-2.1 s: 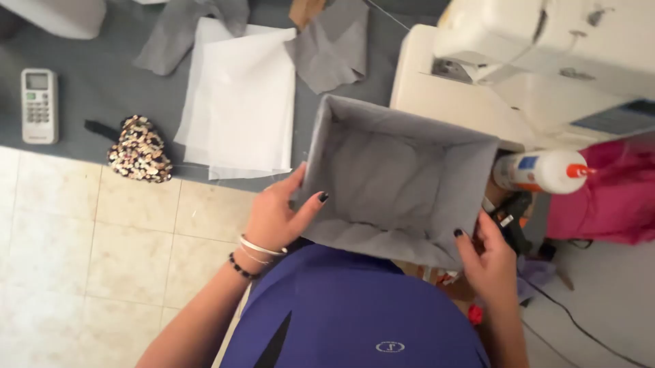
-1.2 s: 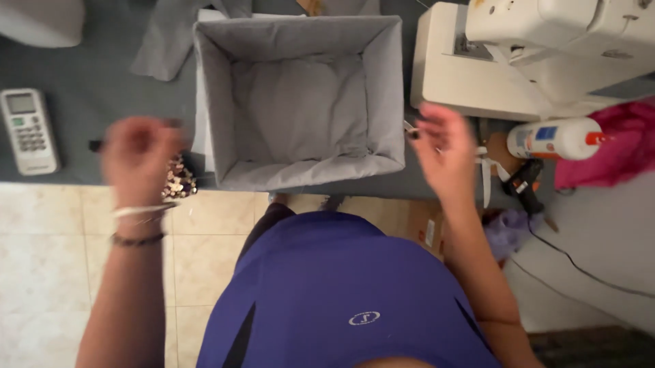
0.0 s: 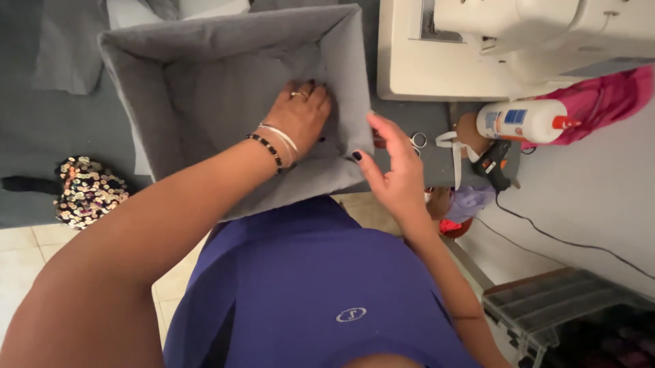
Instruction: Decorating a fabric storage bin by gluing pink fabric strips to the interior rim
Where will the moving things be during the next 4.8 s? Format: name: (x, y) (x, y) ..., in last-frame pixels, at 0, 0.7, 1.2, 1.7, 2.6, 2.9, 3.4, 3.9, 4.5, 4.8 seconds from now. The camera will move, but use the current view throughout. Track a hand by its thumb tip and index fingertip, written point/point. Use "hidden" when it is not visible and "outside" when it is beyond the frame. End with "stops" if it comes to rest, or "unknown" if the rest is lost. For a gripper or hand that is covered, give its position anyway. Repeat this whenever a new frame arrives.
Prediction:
gray fabric storage bin: (246, 107) (275, 117) (262, 118) (261, 154) (244, 169) (256, 154) (235, 189) stops
left hand: (323, 113)/(328, 101) (211, 93)/(223, 85) (198, 253)/(170, 213) (55, 246)/(56, 158) (78, 297)/(63, 211) (145, 272)/(135, 230) (149, 365)/(124, 341) outside (143, 344)/(155, 331) (144, 337)/(154, 327)
right hand: (355, 150)/(371, 116) (391, 133)/(391, 135) (416, 175)/(380, 138) (464, 167)/(401, 75) (327, 229)/(376, 202) (335, 218)/(369, 199) outside/(210, 354) outside outside outside

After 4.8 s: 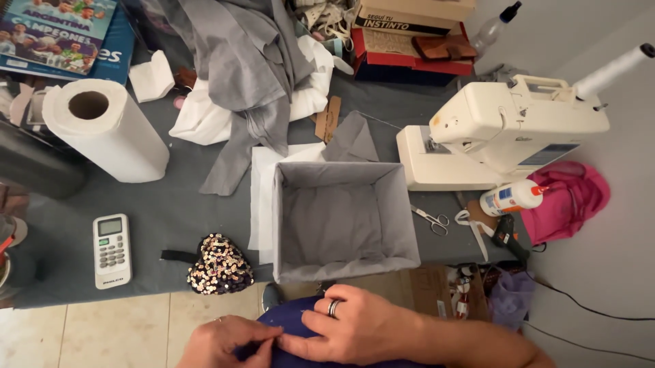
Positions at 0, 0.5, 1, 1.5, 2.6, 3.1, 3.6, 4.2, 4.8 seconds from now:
left hand: (270, 340)/(279, 329) (260, 341)/(276, 331) (267, 343)/(276, 327) (262, 362)/(270, 340) (271, 347)/(273, 334) (263, 349)/(271, 348) (261, 340)/(267, 343) (260, 341)/(268, 329) (256, 344)/(263, 345)
right hand: (311, 328)/(281, 336) (320, 327)/(273, 346) (297, 342)/(277, 335) (313, 339)/(270, 342) (317, 339)/(278, 341) (305, 349)/(273, 341) (319, 330)/(271, 339) (306, 337)/(268, 336) (298, 337)/(259, 338)

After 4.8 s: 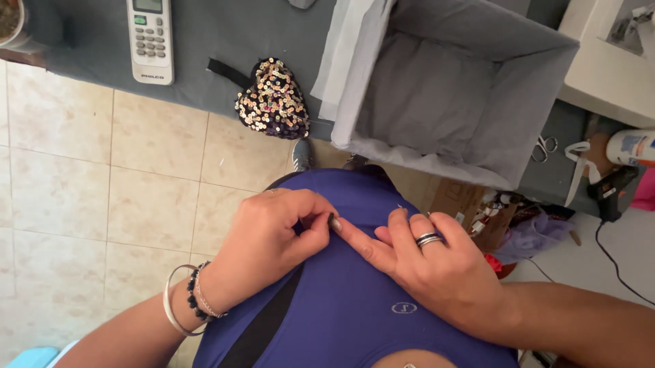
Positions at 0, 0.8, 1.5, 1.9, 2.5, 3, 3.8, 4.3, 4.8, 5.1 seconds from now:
left hand: (323, 219)/(330, 223) (330, 218)/(332, 208) (322, 210)/(329, 209) (312, 196)/(318, 197) (183, 183)/(176, 149) (334, 219)/(355, 213) (371, 219)/(372, 213) (376, 223)/(374, 211) (381, 205)/(386, 202) (395, 151)/(397, 138)
right hand: (376, 232)/(333, 220) (379, 226)/(336, 217) (384, 222)/(337, 206) (380, 224)/(328, 229) (375, 226)/(394, 223) (384, 221)/(365, 204) (374, 220)/(374, 206) (397, 222)/(394, 212) (411, 212)/(412, 211) (482, 176)/(479, 173)

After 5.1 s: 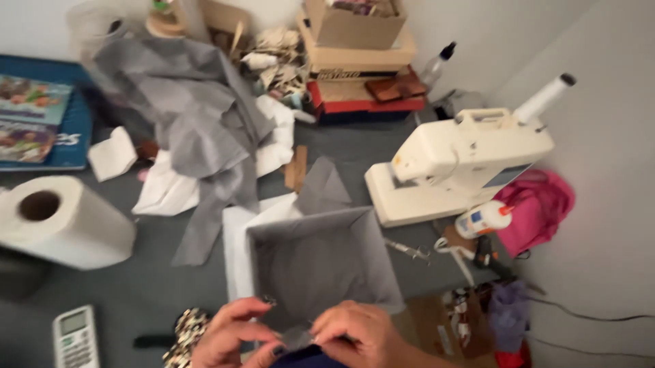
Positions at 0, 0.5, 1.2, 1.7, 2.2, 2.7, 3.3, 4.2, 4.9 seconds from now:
left hand: (280, 344)/(275, 335) (316, 275)/(318, 269) (290, 221)/(292, 218) (246, 250)/(230, 244) (282, 257)/(287, 239) (283, 309)/(293, 299) (287, 345)/(293, 332) unknown
right hand: (319, 342)/(319, 340) (337, 246)/(339, 242) (353, 220)/(348, 222) (350, 158)/(346, 153) (309, 233)/(294, 236) (338, 286)/(308, 281) (316, 345)/(298, 325) (322, 292)/(302, 286) outside

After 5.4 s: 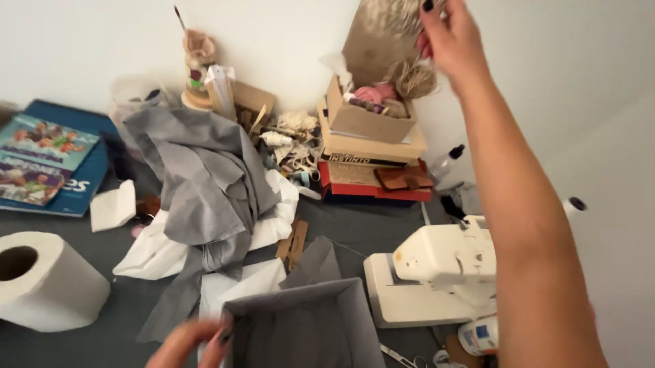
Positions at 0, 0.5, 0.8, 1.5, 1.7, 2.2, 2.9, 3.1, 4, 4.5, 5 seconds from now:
beige twine ball: (392, 14) (254, 305) outside (211, 307) (203, 344) (219, 328) (197, 327) (178, 359) (119, 367) (196, 288) (300, 273)
left hand: (236, 326)/(234, 312) (267, 331)/(255, 239) outside/(250, 352) (224, 342)/(256, 303) (249, 350)/(253, 330) (231, 329)/(218, 328) (203, 353)/(182, 315) outside/(145, 331) outside/(140, 338) (186, 264)/(189, 259) (296, 267)/(289, 249)
right hand: (422, 12)/(421, 5) (317, 312)/(319, 296) (250, 341)/(234, 332) (316, 316)/(326, 315) (320, 309)/(325, 313) (321, 311)/(320, 314) (354, 307)/(360, 312) (358, 317)/(352, 319) (478, 286)/(484, 301) (361, 221)/(359, 216) (387, 78)/(375, 70)

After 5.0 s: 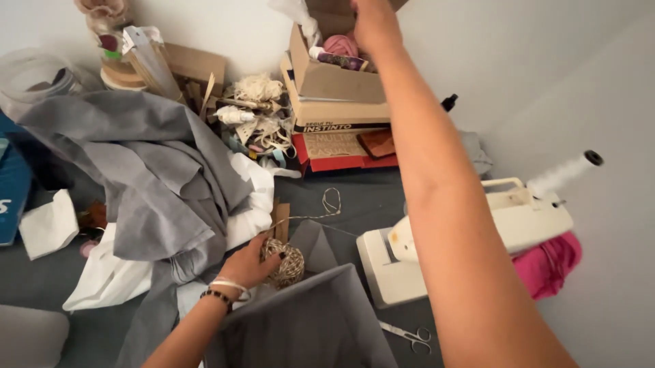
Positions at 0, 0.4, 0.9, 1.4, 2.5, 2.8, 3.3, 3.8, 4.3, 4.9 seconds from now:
beige twine ball: (283, 263) (275, 255) (277, 259) hidden (266, 260) stops
pink fabric yarn ball: (341, 47) (341, 50) (348, 35) (298, 272) outside outside outside outside outside outside
left hand: (279, 256)/(269, 234) (273, 257)/(259, 231) (268, 260)/(253, 227) (315, 326)/(244, 216) outside outside outside outside outside outside
right hand: (359, 14)/(343, 5) (326, 66)/(333, 67) (340, 47)/(330, 36) (328, 271)/(317, 192) outside outside outside outside outside outside

